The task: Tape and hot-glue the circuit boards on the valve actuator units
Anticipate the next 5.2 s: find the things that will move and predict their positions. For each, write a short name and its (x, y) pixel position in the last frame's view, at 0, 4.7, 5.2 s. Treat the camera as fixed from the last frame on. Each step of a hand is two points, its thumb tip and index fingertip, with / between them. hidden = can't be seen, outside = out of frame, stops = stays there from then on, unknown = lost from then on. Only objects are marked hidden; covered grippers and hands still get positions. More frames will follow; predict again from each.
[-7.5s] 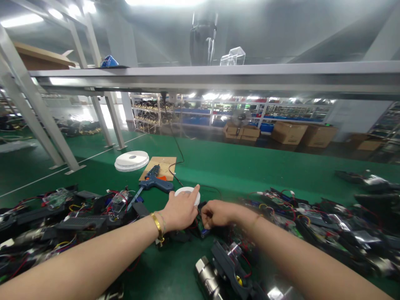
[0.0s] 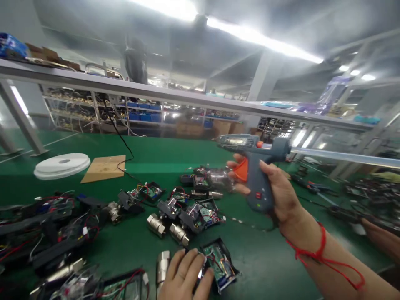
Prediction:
blue hot glue gun: (255, 165) hidden (258, 202)
black valve actuator unit: (203, 268) (183, 276) (192, 259)
left hand: (210, 284)/(211, 268) (197, 279)/(197, 264) unknown

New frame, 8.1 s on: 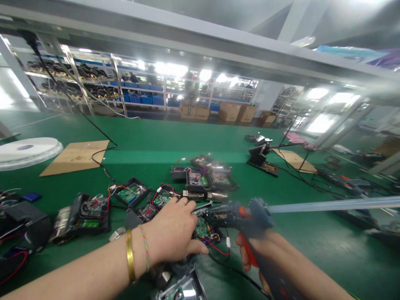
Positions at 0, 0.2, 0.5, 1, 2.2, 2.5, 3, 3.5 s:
blue hot glue gun: (249, 227) (248, 225) (250, 228) (253, 231) (210, 181) (201, 181) (193, 176) (201, 173)
black valve actuator unit: (182, 287) (182, 287) (182, 287) (182, 287) outside outside (215, 294) outside
black valve actuator unit: (196, 234) (196, 234) (196, 234) (197, 236) (164, 278) (164, 278) (181, 264) (178, 273)
left hand: (208, 252)/(194, 223) (208, 253)/(193, 224) (208, 252)/(193, 224) (208, 254)/(194, 224) outside outside outside/(219, 288) outside/(199, 284)
right hand: (249, 237)/(244, 251) (246, 234)/(240, 247) (247, 234)/(239, 245) (251, 237)/(239, 242) (205, 163)/(170, 163) (195, 164)/(159, 166) (190, 161)/(156, 163) (198, 159)/(166, 162)

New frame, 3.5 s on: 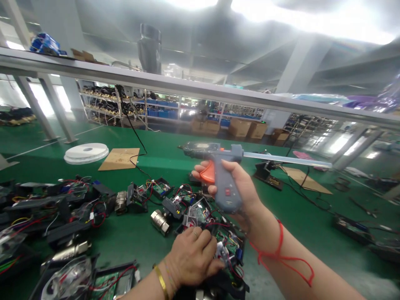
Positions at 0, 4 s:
black valve actuator unit: (222, 279) (315, 259)
black valve actuator unit: (203, 227) (335, 218)
left hand: (224, 264)/(213, 244) (338, 228)/(321, 200)

